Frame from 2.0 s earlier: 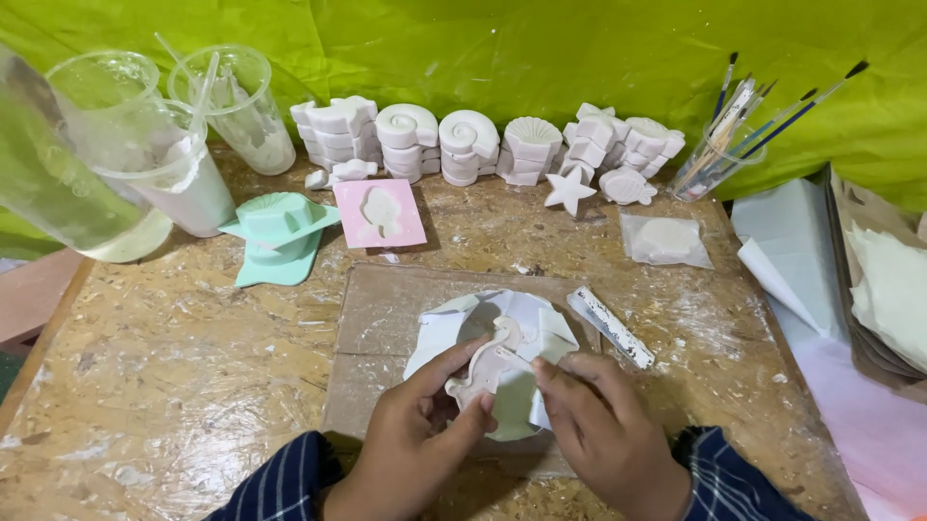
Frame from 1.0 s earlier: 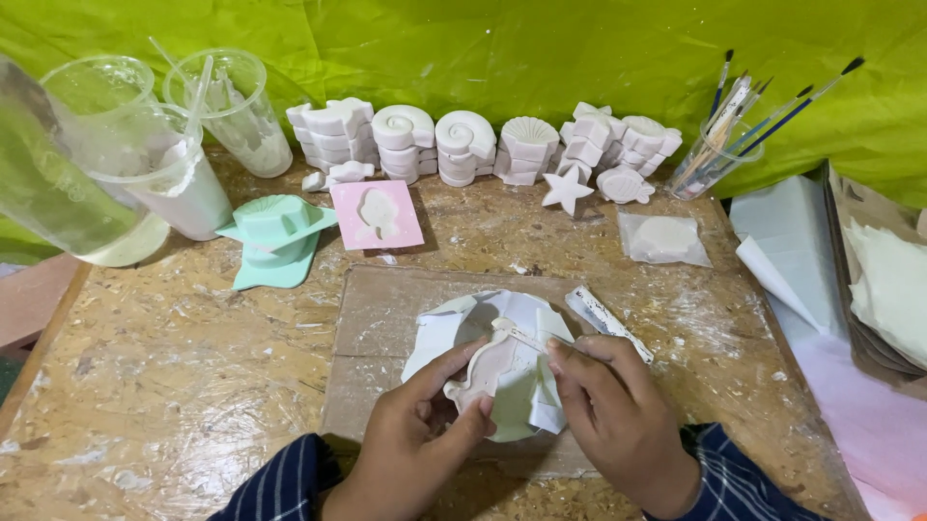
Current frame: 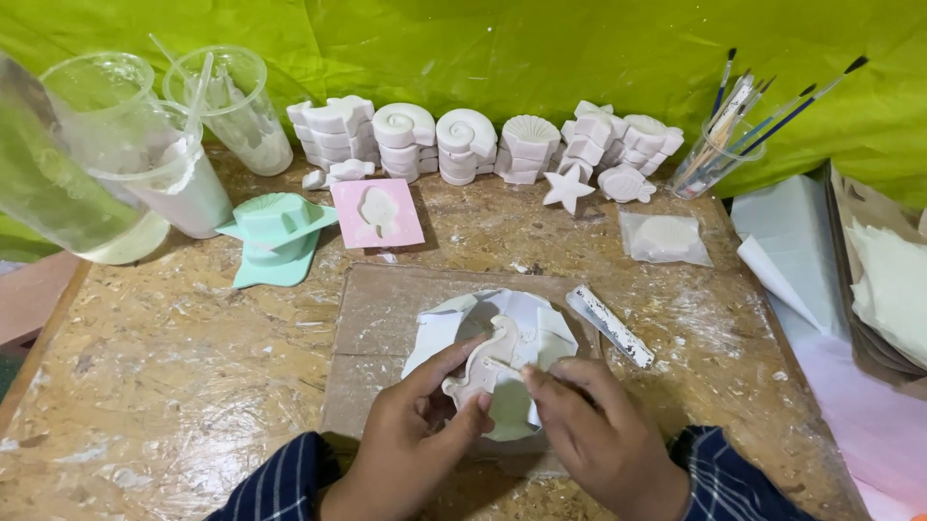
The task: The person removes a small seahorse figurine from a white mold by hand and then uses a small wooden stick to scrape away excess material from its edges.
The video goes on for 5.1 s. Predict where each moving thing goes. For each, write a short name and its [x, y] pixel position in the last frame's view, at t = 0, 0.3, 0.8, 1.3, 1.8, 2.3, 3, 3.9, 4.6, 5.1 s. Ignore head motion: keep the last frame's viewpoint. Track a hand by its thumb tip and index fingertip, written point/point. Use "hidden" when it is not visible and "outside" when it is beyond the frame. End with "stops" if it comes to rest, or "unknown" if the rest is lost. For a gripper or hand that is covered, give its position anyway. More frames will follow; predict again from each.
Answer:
white plaster seahorse figurine: [482, 366] [485, 368] [485, 366] [488, 365] [489, 375] [487, 366] [486, 362] [475, 377] [479, 386] [479, 383]
small wooden scraping stick: [507, 369] [506, 368] [503, 371] [525, 355] [512, 362] [499, 383] [484, 392] [549, 346] [503, 358] [502, 357]
left hand: [488, 401]/[487, 338] [490, 404]/[487, 338] [492, 403]/[489, 338] [493, 405]/[488, 340] [500, 420]/[495, 342] [495, 420]/[487, 338] [493, 408]/[489, 329] [450, 360]/[474, 340] [485, 392]/[472, 346] [486, 395]/[486, 343]
right hand: [543, 404]/[536, 369] [541, 403]/[536, 367] [542, 404]/[534, 369] [547, 386]/[548, 353] [548, 396]/[538, 359] [537, 409]/[528, 375] [528, 415]/[513, 387] [571, 372]/[577, 343] [540, 382]/[523, 352] [539, 385]/[524, 352]

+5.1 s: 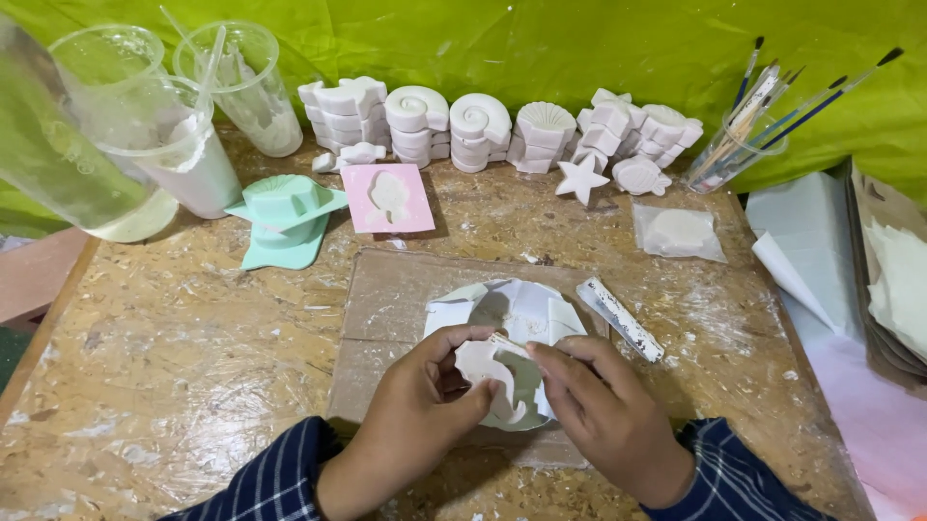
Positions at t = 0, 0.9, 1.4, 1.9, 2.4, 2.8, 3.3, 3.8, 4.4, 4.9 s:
white plaster seahorse figurine: [490, 373] [484, 364] [484, 362] [485, 364] [480, 359] [476, 349] [490, 376] stops
small wooden scraping stick: [513, 347] [500, 364] [504, 356] [511, 350] [506, 358] [508, 358] [523, 360] [514, 371] [510, 371] [509, 380]
left hand: [496, 386]/[497, 333] [494, 383]/[495, 329] [493, 379]/[497, 329] [494, 379]/[497, 329] [490, 375]/[490, 321] [479, 360]/[479, 307] [482, 366]/[485, 319] [488, 371]/[494, 314] stops
right hand: [550, 376]/[536, 343] [535, 395]/[525, 361] [539, 385]/[529, 356] [549, 377]/[539, 343] [551, 378]/[534, 351] [551, 378]/[533, 351] [554, 384]/[548, 350] [548, 389]/[538, 359] [548, 390]/[537, 363] [547, 394]/[531, 368]

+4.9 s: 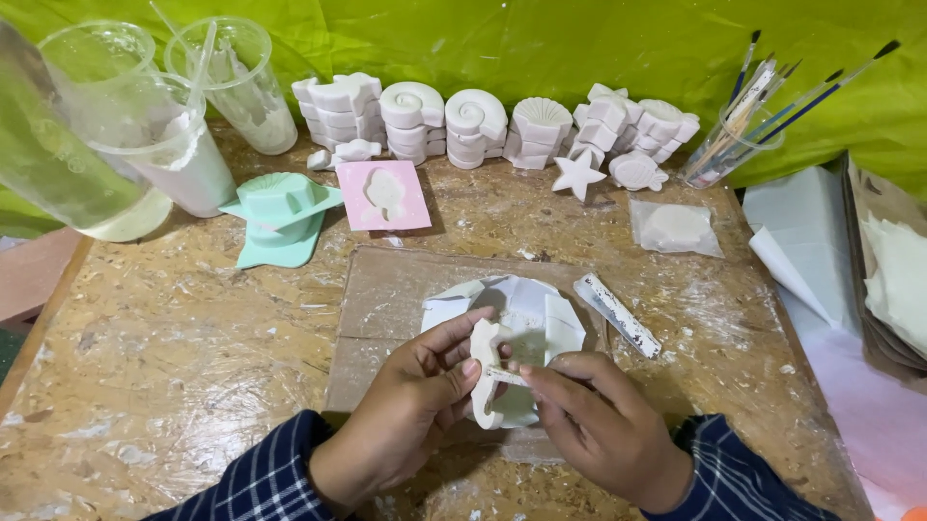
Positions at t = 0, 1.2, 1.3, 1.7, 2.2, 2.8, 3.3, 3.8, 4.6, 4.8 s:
small wooden scraping stick: [507, 376] [513, 361] [516, 352] [528, 346] [537, 338] [537, 346] [524, 370] [521, 376] [530, 356] [539, 347]
left hand: [481, 366]/[495, 311] [481, 364]/[483, 327] [487, 367]/[489, 330] [488, 369]/[489, 330] [491, 371]/[492, 329] [485, 365]/[500, 317] [484, 367]/[501, 338] [486, 368]/[502, 341] [492, 385]/[514, 357] [494, 385]/[507, 339]
right hand: [545, 390]/[529, 364] [545, 384]/[540, 357] [547, 377]/[542, 345] [559, 370]/[553, 346] [562, 363]/[561, 337] [565, 369]/[563, 345] [554, 390]/[550, 365] [552, 392]/[545, 369] [559, 379]/[556, 352] [568, 369]/[566, 343]

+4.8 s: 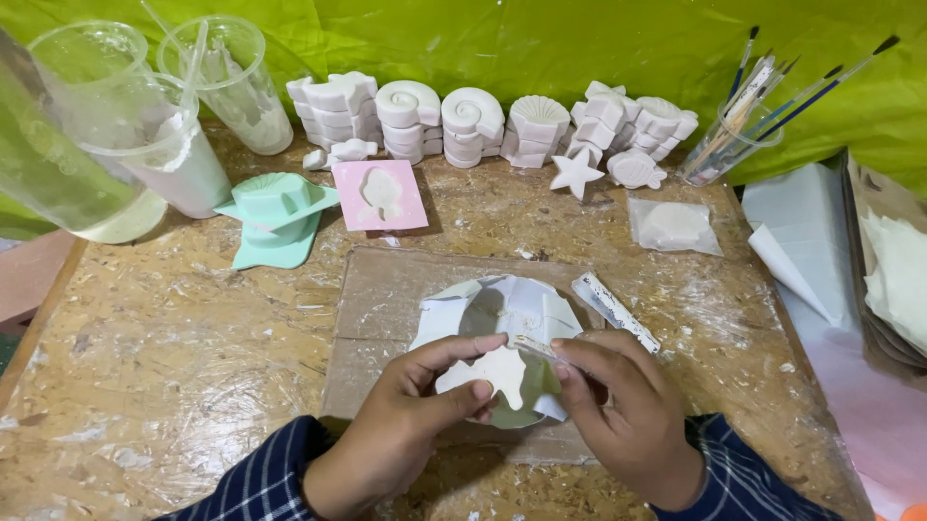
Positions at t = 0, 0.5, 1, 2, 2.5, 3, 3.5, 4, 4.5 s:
white plaster seahorse figurine: [482, 375] [460, 352] [461, 341] [473, 343] [480, 353] [481, 353] [492, 368] [494, 373] [494, 376]
small wooden scraping stick: [536, 347] [539, 346] [535, 348] [515, 378] [523, 368] [523, 365] [511, 384] [523, 357] [524, 369]
left hand: [490, 387]/[504, 340] [457, 346]/[445, 310] [462, 354]/[425, 314] [465, 354]/[450, 309] [474, 361]/[463, 315] [475, 359]/[470, 304] [486, 376]/[490, 298] [491, 379]/[496, 310] [486, 377]/[497, 317]
right hand: [565, 370]/[563, 343] [564, 370]/[562, 342] [564, 371]/[560, 344] [544, 396]/[544, 370] [549, 392]/[551, 358] [551, 387]/[552, 358] [543, 401]/[536, 375] [554, 378]/[554, 350] [554, 390]/[552, 363]

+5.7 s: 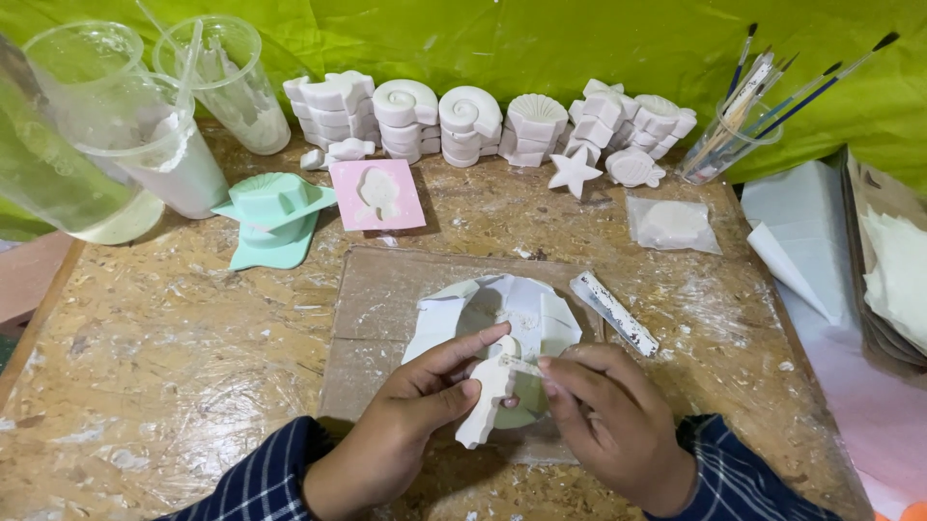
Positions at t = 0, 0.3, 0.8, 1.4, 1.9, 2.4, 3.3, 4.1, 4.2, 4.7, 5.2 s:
white plaster seahorse figurine: [490, 386] [491, 383] [485, 370] [486, 366] [480, 359] [479, 355] [479, 347] [492, 361] stops
small wooden scraping stick: [523, 366] [534, 344] [517, 359] [506, 367] [506, 361] [523, 341] [506, 361] [529, 334] [521, 345] [521, 340] [510, 353]
left hand: [483, 385]/[507, 327] [481, 380]/[497, 317] [496, 394]/[501, 341] [499, 396]/[505, 336] [489, 387]/[478, 340] [488, 383]/[478, 338] [489, 387]/[476, 332] [498, 399]/[493, 345] [497, 400]/[493, 348] [493, 393]/[496, 329] [494, 397]/[498, 327]
right hand: [553, 389]/[552, 362] [561, 369]/[559, 338] [549, 382]/[544, 355] [542, 389]/[531, 368] [541, 384]/[532, 356] [557, 363]/[548, 343] [545, 386]/[533, 357] [560, 361]/[556, 335] [551, 376]/[545, 347] [557, 366]/[548, 343] [550, 380]/[540, 352]

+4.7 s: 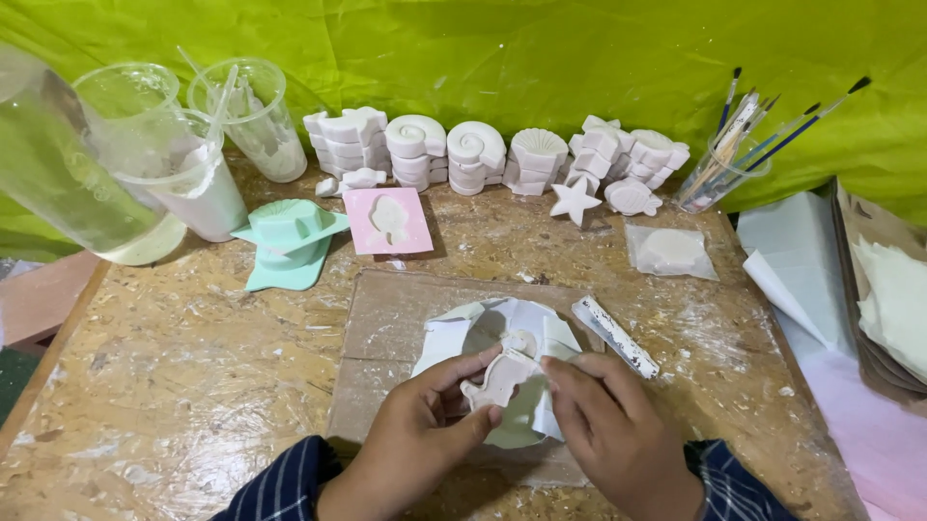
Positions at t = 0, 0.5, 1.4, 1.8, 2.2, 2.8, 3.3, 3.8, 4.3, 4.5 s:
small wooden scraping stick: [526, 360] [515, 373] [511, 374] [493, 396] [512, 372] [495, 390] [510, 373] [525, 357] [501, 384] [513, 373]
left hand: [498, 412]/[501, 349] [499, 416]/[503, 347] [498, 411]/[498, 338] [497, 413]/[495, 337] [498, 413]/[498, 336] [498, 414]/[495, 336] [501, 416]/[498, 336] [494, 409]/[494, 335] [489, 410]/[485, 333] [485, 411]/[471, 325]
right hand: [560, 386]/[552, 363] [554, 400]/[544, 372] [548, 405]/[538, 373] [537, 425]/[524, 395] [551, 400]/[541, 372] [538, 420]/[528, 392] [549, 406]/[540, 377] [555, 385]/[552, 361] [540, 415]/[531, 384] [548, 408]/[543, 375]

